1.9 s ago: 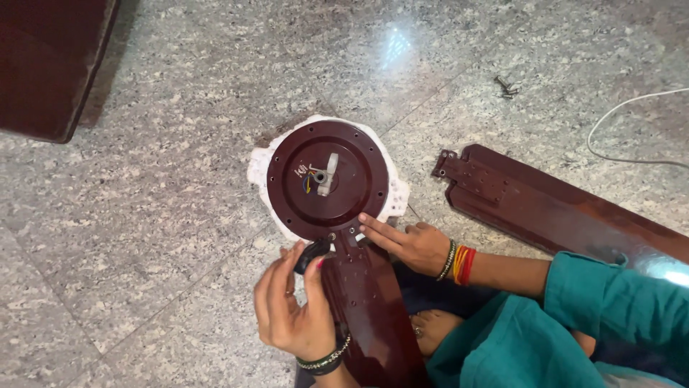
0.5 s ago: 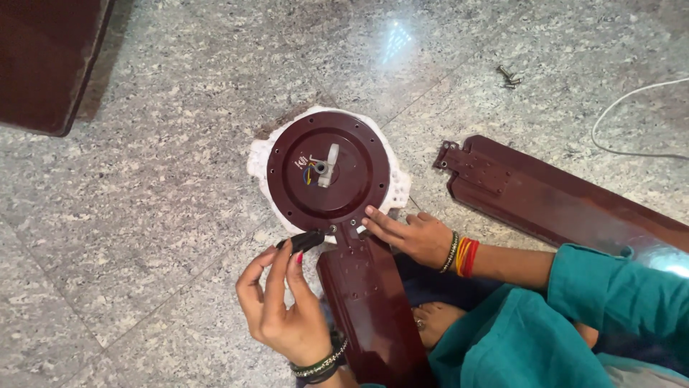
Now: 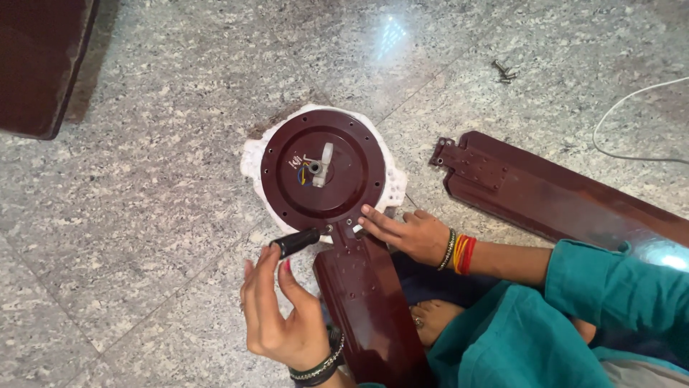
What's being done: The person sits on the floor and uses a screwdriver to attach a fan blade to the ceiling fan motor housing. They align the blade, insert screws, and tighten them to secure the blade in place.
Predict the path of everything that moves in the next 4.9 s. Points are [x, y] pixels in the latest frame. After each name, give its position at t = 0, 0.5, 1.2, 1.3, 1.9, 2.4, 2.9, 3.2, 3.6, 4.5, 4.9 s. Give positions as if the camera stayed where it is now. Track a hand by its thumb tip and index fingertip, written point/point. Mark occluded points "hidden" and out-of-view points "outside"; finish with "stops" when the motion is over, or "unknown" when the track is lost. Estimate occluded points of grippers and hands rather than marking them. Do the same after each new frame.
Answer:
black-handled screwdriver: [298, 240] [303, 241] [304, 245] [303, 243] [309, 241] [306, 243] [301, 248] [304, 245] [301, 245] [313, 250] [308, 248]
left hand: [279, 259]/[269, 247] [306, 253]/[281, 246] [298, 248]/[284, 246] [286, 259]/[283, 248] [296, 259]/[288, 239] [297, 256]/[293, 249] [296, 254]/[274, 248] [302, 258]/[288, 250] [279, 268]/[276, 246] [309, 259]/[297, 248] [296, 263]/[287, 249]

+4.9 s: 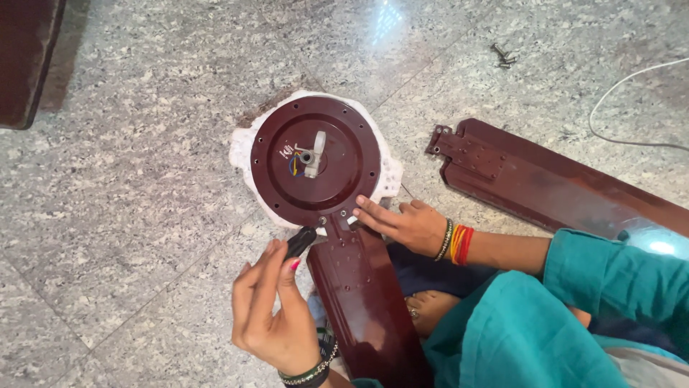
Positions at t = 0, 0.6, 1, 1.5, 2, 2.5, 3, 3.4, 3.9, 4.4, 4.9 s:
black-handled screwdriver: [300, 241] [300, 236] [303, 237] [300, 239] [297, 238] [296, 240] [292, 240] [300, 242] [386, 249] [408, 220] [414, 215]
left hand: [289, 257]/[279, 243] [298, 246]/[279, 233] [299, 250]/[285, 242] [302, 251]/[291, 242] [281, 256]/[283, 241] [290, 250]/[272, 248] [274, 252]/[265, 241] [300, 251]/[284, 245] [372, 272]/[367, 266] [317, 213]/[307, 231] [309, 230]/[303, 218]
right hand: [399, 226]/[357, 210] [397, 226]/[355, 211] [398, 226]/[356, 211] [398, 225]/[355, 211] [398, 226]/[356, 211] [397, 226]/[356, 211] [397, 226]/[355, 212] [388, 236]/[354, 210] [379, 269]/[364, 244] [400, 241]/[382, 216] [404, 232]/[389, 213]

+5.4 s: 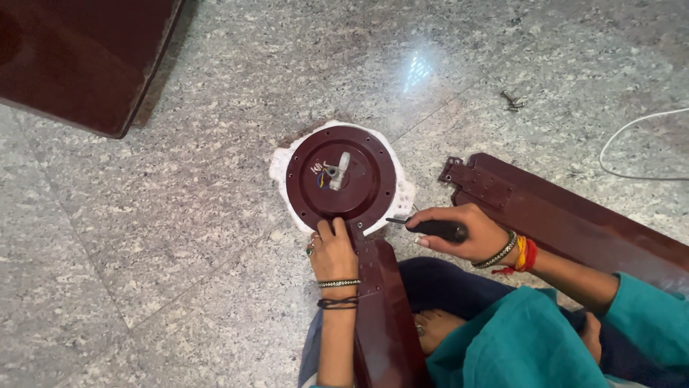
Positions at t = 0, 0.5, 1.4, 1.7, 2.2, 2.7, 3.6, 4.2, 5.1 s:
black-handled screwdriver: [432, 227] [433, 228] [430, 225] [424, 220] [373, 219] [363, 223] [379, 203] [391, 226] [380, 237]
left hand: [339, 239]/[335, 227] [341, 229]/[330, 235] [347, 229]/[330, 234] [339, 232]/[332, 232] [331, 230]/[330, 230] [331, 228]/[328, 231] [311, 232]/[314, 231] [334, 233]/[340, 237] [319, 237]/[329, 233]
right hand: [423, 243]/[411, 227] [427, 244]/[414, 226] [424, 240]/[409, 222] [419, 235]/[407, 217] [372, 236]/[361, 217] [362, 239]/[352, 220] [381, 212]/[369, 205] [389, 245]/[377, 224] [387, 241]/[387, 246]

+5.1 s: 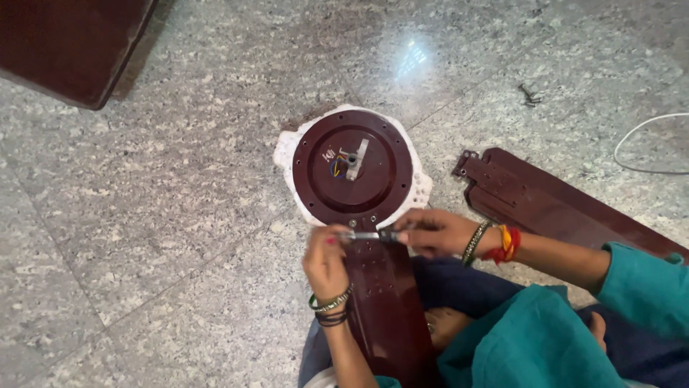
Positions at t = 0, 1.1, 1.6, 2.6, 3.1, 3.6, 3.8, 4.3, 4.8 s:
black-handled screwdriver: [394, 234] [385, 202] [380, 203] [369, 221] [372, 227] [376, 239] [380, 243] [359, 214] hidden
left hand: [329, 233]/[339, 228] [341, 231]/[339, 220] [346, 231]/[343, 220] [346, 229]/[344, 218] [346, 228]/[344, 218] [347, 227]/[345, 217] [346, 229]/[345, 216] [346, 229]/[345, 215] [353, 234]/[340, 226]
right hand: [403, 238]/[401, 244] [405, 202]/[382, 197] [400, 207]/[378, 204] [393, 236]/[372, 227] [396, 242]/[370, 230] [401, 259]/[380, 245] [399, 260]/[382, 252] [382, 231]/[370, 222] [322, 229]/[352, 214]

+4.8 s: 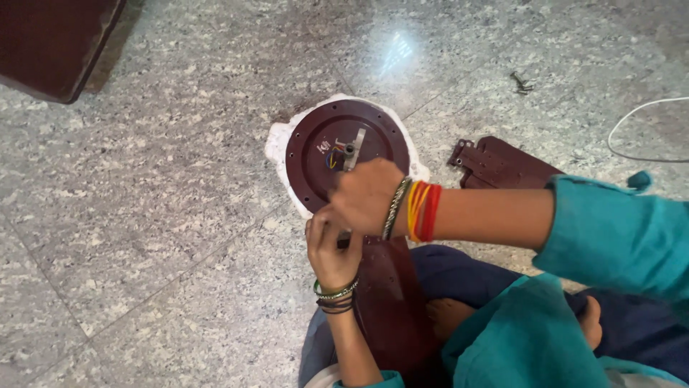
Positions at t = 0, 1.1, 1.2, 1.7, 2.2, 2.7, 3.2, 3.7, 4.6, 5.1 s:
left hand: [356, 228]/[344, 219] [338, 221]/[327, 207] [344, 222]/[332, 210] [350, 224]/[334, 211] [349, 222]/[330, 216] [351, 221]/[334, 209] [359, 225]/[332, 208] [349, 221]/[328, 213] [350, 224]/[322, 209] [346, 221]/[316, 208]
right hand: [328, 222]/[357, 206] [340, 232]/[313, 218] [345, 237]/[321, 226] [359, 243]/[369, 223] [354, 247]/[350, 231] [347, 244]/[347, 232] [350, 236]/[360, 210] [352, 242]/[351, 230] [352, 239]/[345, 230] [337, 262]/[357, 220]

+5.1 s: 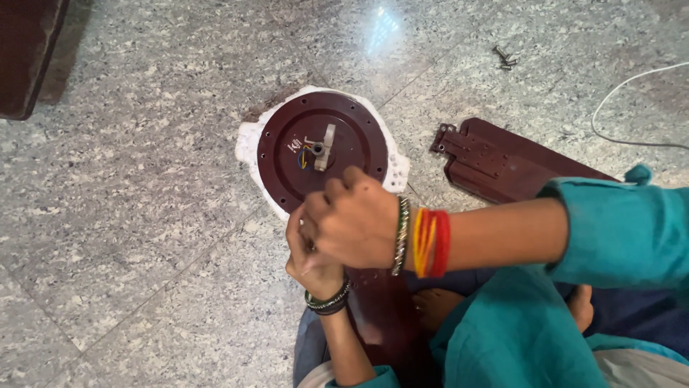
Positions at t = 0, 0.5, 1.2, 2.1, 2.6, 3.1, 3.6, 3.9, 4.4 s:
black-handled screwdriver: hidden hidden hidden [536, 65] [501, 63] [514, 64] [475, 72] [454, 96] [456, 179]
small metal screw: hidden hidden hidden hidden hidden [490, 74] [450, 87] [434, 113] [429, 182]
left hand: [327, 220]/[296, 209] [339, 221]/[314, 208] [325, 222]/[305, 199] [317, 213]/[312, 207] [316, 209]/[313, 203] [316, 210]/[314, 204] [306, 213]/[305, 205] [296, 216]/[294, 208] [353, 324]/[330, 303]
right hand: [314, 266]/[331, 221] [319, 240]/[326, 218] [339, 224]/[335, 211] [507, 73]/[514, 75] [488, 72]/[499, 58] [494, 79]/[504, 72] [451, 90]/[457, 83] [438, 119]/[436, 115] [439, 186]/[428, 177]

